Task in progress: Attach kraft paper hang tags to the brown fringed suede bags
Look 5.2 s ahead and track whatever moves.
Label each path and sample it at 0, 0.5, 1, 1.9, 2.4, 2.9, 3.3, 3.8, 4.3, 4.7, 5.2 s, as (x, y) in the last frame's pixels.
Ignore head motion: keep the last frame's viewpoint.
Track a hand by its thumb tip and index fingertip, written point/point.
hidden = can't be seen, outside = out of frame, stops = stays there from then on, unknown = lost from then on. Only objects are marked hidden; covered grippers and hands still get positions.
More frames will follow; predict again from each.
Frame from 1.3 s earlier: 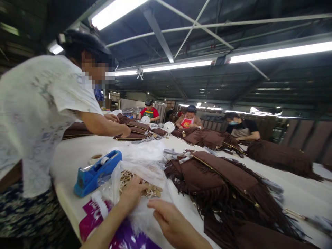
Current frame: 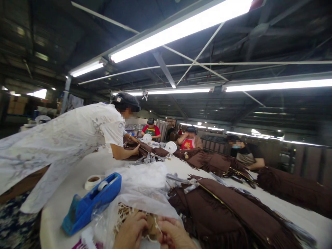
kraft paper hang tag with white string: (152, 227) (173, 243) outside outside hidden hidden hidden outside hidden outside outside
left hand: (142, 232)/(150, 236) (147, 236)/(154, 234) outside outside outside outside outside outside outside outside outside

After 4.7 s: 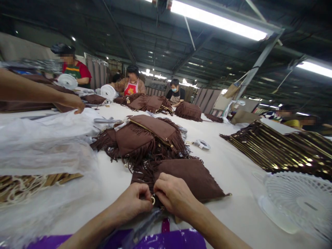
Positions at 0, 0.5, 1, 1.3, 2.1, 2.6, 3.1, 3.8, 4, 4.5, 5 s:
kraft paper hang tag with white string: (178, 218) (177, 218) (178, 214) (178, 211) (179, 214) (178, 211) (168, 208) (164, 216) (161, 219) (163, 216) (163, 202)
left hand: (150, 208)/(149, 205) (149, 208)/(148, 204) (150, 208)/(148, 200) (149, 210)/(149, 200) (150, 201)/(152, 208) (149, 185)/(149, 193) (146, 177)/(146, 182) (152, 187)/(147, 193) (152, 185)/(149, 194) (153, 185)/(149, 193) (151, 179)/(148, 185)
right hand: (157, 192)/(157, 195) (157, 195)/(157, 198) (157, 198)/(152, 198) (157, 205)/(152, 202) (157, 208)/(159, 201) (159, 198)/(155, 194) (149, 183)/(150, 187) (158, 194)/(160, 193) (163, 216)/(162, 208) (152, 179)/(152, 185) (160, 190)/(159, 192)

